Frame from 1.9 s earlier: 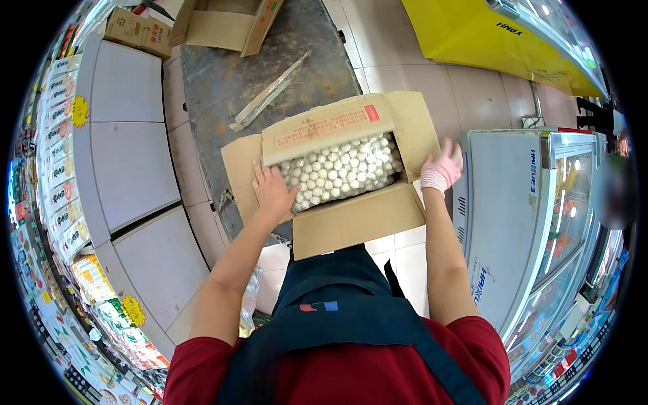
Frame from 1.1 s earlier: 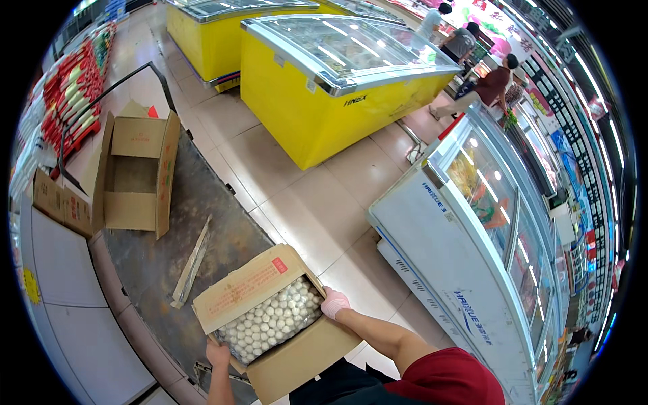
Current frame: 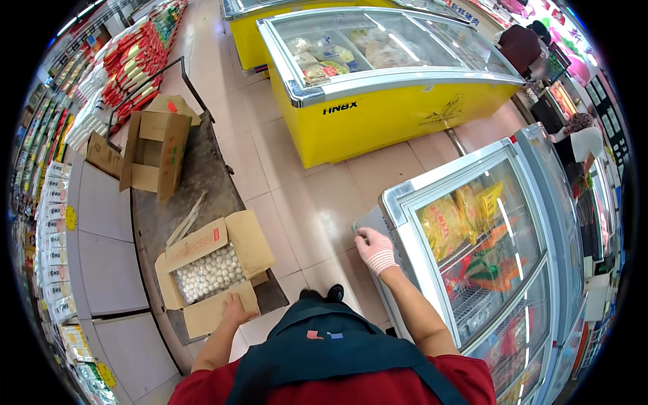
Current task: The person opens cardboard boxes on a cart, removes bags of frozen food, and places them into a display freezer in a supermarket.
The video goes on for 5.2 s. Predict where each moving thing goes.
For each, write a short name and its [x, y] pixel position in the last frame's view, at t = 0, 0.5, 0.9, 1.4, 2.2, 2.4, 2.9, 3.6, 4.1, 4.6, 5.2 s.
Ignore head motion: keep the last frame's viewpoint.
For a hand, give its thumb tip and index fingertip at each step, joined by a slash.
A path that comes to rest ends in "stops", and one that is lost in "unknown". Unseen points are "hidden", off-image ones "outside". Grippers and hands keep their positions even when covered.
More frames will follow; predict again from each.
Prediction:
sliding glass freezer lid: [339, 43] [339, 43] [340, 51] [349, 47] [436, 40] hidden hidden hidden hidden [437, 34] [437, 34]
clear bag of white frozen balls: [209, 274] [209, 274] [209, 274] [209, 274] [209, 274] [209, 274] [209, 274] [202, 256] [203, 259] [162, 227] [290, 17]
clear bag of pale pink frozen balls: hidden hidden hidden hidden hidden hidden hidden [211, 286] [218, 284] [216, 288] [185, 227]
left hand: [257, 314]/[236, 293] [236, 250]/[231, 256] [221, 197]/[215, 205] [225, 181]/[222, 188] [220, 226]/[222, 229] [234, 267]/[233, 269] [240, 280]/[249, 295] [220, 261]/[224, 265] [230, 269]/[236, 297] [220, 283]/[225, 287] [156, 219]/[156, 220]
right hand: [357, 238]/[359, 232] [329, 150]/[332, 140] [300, 94]/[306, 92] [327, 86]/[329, 81] [399, 46]/[406, 49] [329, 39]/[335, 40] [194, 176]/[194, 178] [194, 249]/[181, 249] [208, 241]/[203, 238] [174, 206]/[172, 206] [307, 19]/[309, 13]

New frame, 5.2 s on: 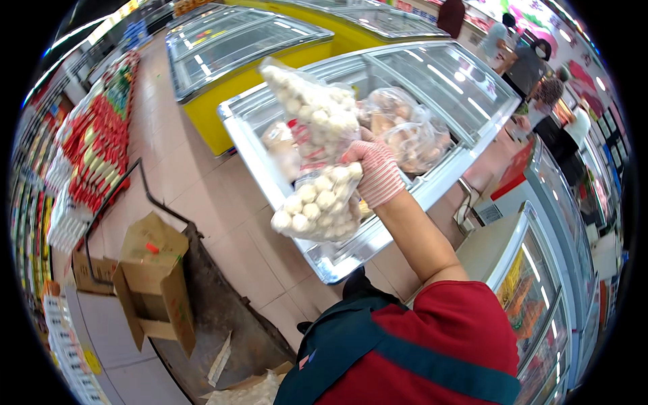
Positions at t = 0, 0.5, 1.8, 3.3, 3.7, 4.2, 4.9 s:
clear bag of white frozen balls: [317, 152] [412, 141] [403, 154] [438, 69] [438, 69] hidden hidden
clear bag of pale pink frozen balls: [248, 393] [246, 255] [354, 163] [398, 110] [428, 105] [443, 84] [443, 84]
left hand: [217, 399]/[216, 396] [192, 270]/[190, 269] [333, 170]/[331, 167] [387, 113]/[384, 109] [424, 79]/[422, 77] [341, 103]/[337, 106] [185, 385]/[183, 387]
right hand: [349, 158]/[340, 132] [420, 128]/[421, 129] [419, 140]/[426, 145] [402, 146]/[389, 150] [422, 146]/[408, 141] [446, 102]/[437, 103] [405, 80]/[400, 80]

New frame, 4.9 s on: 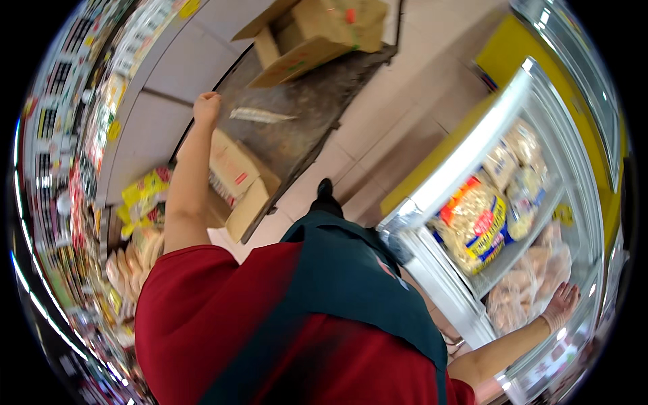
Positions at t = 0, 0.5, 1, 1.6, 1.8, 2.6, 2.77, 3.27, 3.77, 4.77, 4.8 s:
red-printed bag of frozen meatballs: [220, 188] [220, 188] [253, 184] [219, 169] [195, 143] [561, 321] [570, 335] hidden hidden hidden hidden
left hand: [218, 97]/[215, 96] [242, 167]/[254, 169] [246, 196]/[250, 207] [216, 171]/[217, 175] [187, 155]/[188, 151] [584, 287]/[579, 276] [588, 311]/[591, 297] [466, 77]/[466, 67] [228, 176]/[229, 180] [222, 219]/[220, 217] [223, 217]/[221, 216]
right hand: [576, 294]/[577, 287] [301, 124]/[302, 117] [252, 166]/[264, 154] [246, 143]/[252, 146] [254, 138]/[261, 139] [518, 319]/[523, 300] [543, 335]/[552, 319] [560, 245]/[556, 238] [437, 134]/[435, 127] [307, 171]/[312, 167] [307, 172]/[313, 168]

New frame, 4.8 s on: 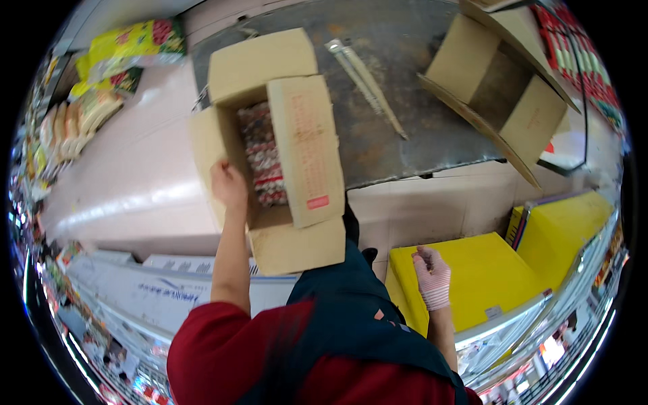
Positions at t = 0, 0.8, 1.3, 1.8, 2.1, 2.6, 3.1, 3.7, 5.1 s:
cardboard box with red-stamped flap: [275, 154] [300, 139] [300, 139] [300, 139] [300, 139] [300, 139] [300, 139] hidden [306, 136]
sliding glass freezer lid: [427, 399] [427, 399] [427, 399] [427, 399] [427, 399] [427, 399] [427, 399] [427, 399] [459, 375]
red-printed bag of frozen meatballs: [264, 155] [264, 155] hidden hidden hidden [391, 179] [489, 392] [436, 403] hidden
left hand: [229, 168]/[226, 163] [271, 159]/[267, 155] [260, 152]/[254, 154] [285, 141]/[280, 142] [290, 133]/[285, 131] [339, 155]/[340, 128] [502, 385]/[510, 374] [437, 402]/[441, 404] [345, 130]/[335, 92]
right hand: [416, 256]/[419, 248] [406, 258]/[409, 251] [406, 258]/[408, 250] [399, 270]/[403, 264] [398, 267]/[402, 258] [431, 281]/[429, 266] [455, 376]/[472, 355] [431, 387]/[436, 382] [436, 359]/[428, 359]

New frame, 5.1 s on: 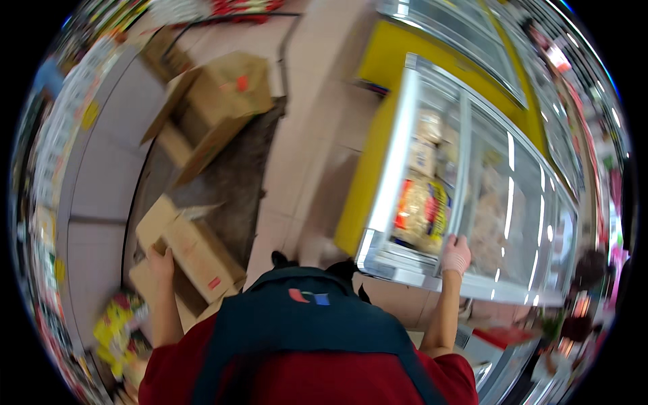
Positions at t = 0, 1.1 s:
cardboard box with red-stamped flap: [187, 268] [179, 218]
sliding glass freezer lid: [496, 202] [411, 144]
left hand: [168, 250]/[152, 246] [224, 296]/[230, 299]
right hand: [454, 234]/[456, 243] [296, 181]/[309, 169]

